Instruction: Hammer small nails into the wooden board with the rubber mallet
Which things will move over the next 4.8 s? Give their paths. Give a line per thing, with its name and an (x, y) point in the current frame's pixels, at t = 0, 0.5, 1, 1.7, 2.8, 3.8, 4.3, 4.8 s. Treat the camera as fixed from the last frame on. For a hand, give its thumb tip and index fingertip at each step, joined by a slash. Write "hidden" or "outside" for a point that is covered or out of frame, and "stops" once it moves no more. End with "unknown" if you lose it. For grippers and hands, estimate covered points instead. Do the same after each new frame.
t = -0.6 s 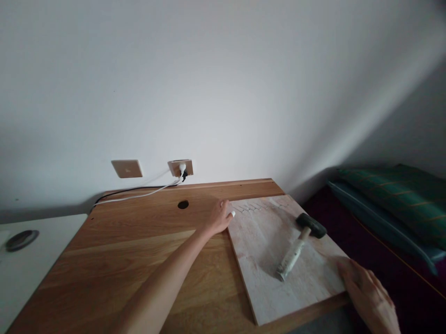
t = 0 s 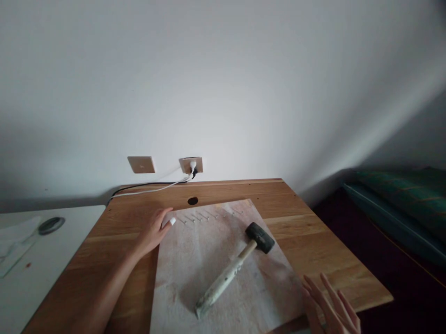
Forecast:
pale wooden board: (220, 264) (201, 268) stops
left hand: (171, 219)/(173, 211) (160, 224)/(166, 217) (163, 229)/(173, 228) (180, 237)/(176, 242) (180, 221)/(180, 227) (185, 223)/(185, 228) (182, 224)/(186, 227) (186, 260)/(188, 258)
right hand: (313, 311)/(296, 293) (288, 266)/(284, 259) (226, 215)/(230, 214) (215, 235)/(214, 238) (217, 218)/(215, 223) (212, 218)/(209, 220) (205, 227)/(207, 229) (198, 226)/(200, 220)

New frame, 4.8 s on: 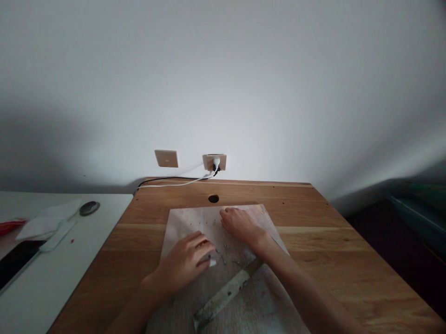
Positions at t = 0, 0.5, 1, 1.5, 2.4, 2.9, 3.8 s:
pale wooden board: (224, 268) (224, 268) (224, 268) (224, 268) (199, 262) (172, 257) (170, 255)
left hand: (210, 258)/(213, 257) (208, 224)/(221, 218) (214, 215)/(215, 221) (210, 268)/(212, 263) (136, 286)/(140, 263) (96, 268)/(98, 252) (103, 252)/(101, 251)
right hand: (221, 225)/(222, 219) (222, 232)/(217, 231) (243, 224)/(237, 222) (276, 248)/(268, 245) (266, 293)/(260, 273) (230, 291)/(221, 265) (228, 285)/(224, 265)

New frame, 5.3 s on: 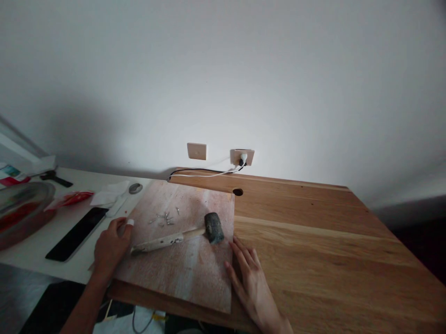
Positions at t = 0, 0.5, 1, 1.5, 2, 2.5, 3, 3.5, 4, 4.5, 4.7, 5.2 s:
pale wooden board: (183, 234) (184, 234) (199, 237) (246, 249) (251, 250) stops
black rubber mallet: (183, 237) (183, 237) (183, 237) (183, 237) (183, 237) (183, 237) (301, 281) (322, 283) (322, 278) stops
small metal nail: hidden hidden hidden hidden hidden hidden (254, 234) (281, 211) (286, 213) (284, 212) (285, 214) (288, 216)
left hand: (130, 220)/(126, 219) (129, 221)/(126, 220) (145, 227)/(141, 224) (192, 245)/(194, 237) (202, 243)/(208, 240) (232, 250)/(241, 251) (249, 234)/(258, 234) (280, 212)/(283, 214) (284, 215)/(285, 216) (282, 214)/(281, 215) (280, 214)/(282, 216) (282, 215)/(285, 219)
right hand: (230, 263)/(228, 243) (229, 265)/(228, 244) (252, 263)/(249, 245) (315, 275)/(311, 261) (341, 294)/(335, 285) (275, 274)/(269, 253) (292, 279)/(290, 282) (327, 294)/(308, 277) (320, 288)/(314, 272) stops

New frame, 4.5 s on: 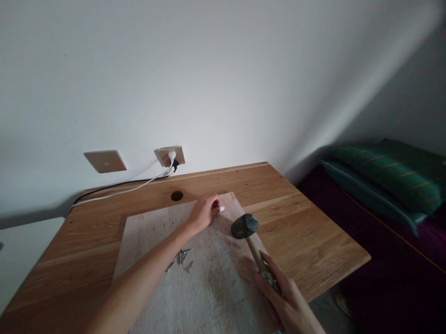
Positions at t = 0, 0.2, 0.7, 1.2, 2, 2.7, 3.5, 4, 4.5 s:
black rubber mallet: (258, 259) (258, 259) (257, 258) (269, 225) (265, 226) (253, 232) (246, 237) (256, 231) (247, 234)
left hand: (220, 208)/(219, 210) (219, 209)/(220, 211) (220, 209)/(223, 213) (220, 212)/(224, 205) (220, 211)/(225, 201) stops
right hand: (258, 271)/(253, 254) (258, 270)/(254, 255) (257, 271)/(254, 254) (262, 230)/(261, 213) (261, 235)/(256, 235) (248, 244)/(250, 242) (243, 245)/(244, 254) (252, 241)/(250, 240) (243, 244)/(244, 252)

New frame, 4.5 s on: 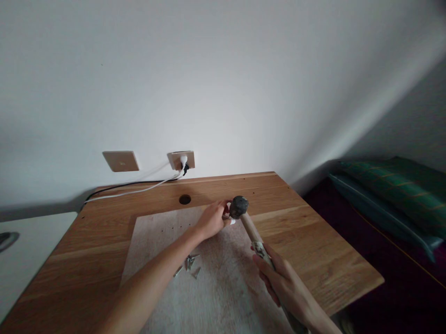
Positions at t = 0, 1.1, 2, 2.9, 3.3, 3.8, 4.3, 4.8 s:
black rubber mallet: (257, 243) (264, 240) (260, 241) (256, 244) (266, 251) (265, 260) stops
left hand: (230, 219)/(234, 206) (227, 217)/(233, 205) (226, 218)/(232, 207) (224, 218)/(233, 209) (222, 222)/(224, 212) (197, 255)/(199, 260) (213, 220)/(217, 222) (216, 218)/(221, 216)
right hand: (253, 253)/(252, 262) (260, 251)/(258, 254) (257, 250)/(257, 257) (253, 256)/(250, 259) (264, 263)/(259, 258) (265, 273)/(258, 267) (265, 272)/(259, 263) (266, 269)/(259, 259)

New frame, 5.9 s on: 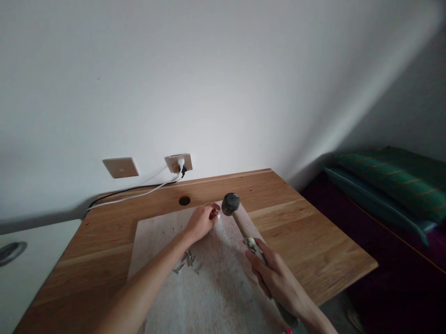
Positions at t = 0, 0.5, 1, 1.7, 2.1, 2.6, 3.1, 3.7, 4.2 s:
black rubber mallet: (249, 240) (250, 237) (242, 243) (241, 243) (242, 245) (258, 260) stops
small metal nail: hidden hidden hidden hidden hidden hidden (206, 258) (206, 215) (207, 217)
left hand: (213, 217)/(221, 212) (215, 217)/(221, 215) (213, 218)/(219, 211) (210, 219)/(219, 207) (211, 219)/(221, 207) (194, 267)/(201, 270) (203, 258)/(204, 262) (203, 219)/(208, 217) (204, 219)/(208, 218)
right hand: (245, 248)/(244, 254) (246, 249)/(243, 244) (239, 252)/(239, 258) (239, 254)/(239, 260) (240, 257)/(238, 264) (258, 270)/(252, 274) (255, 270)/(251, 276) (256, 269)/(252, 268) (256, 269)/(251, 269)

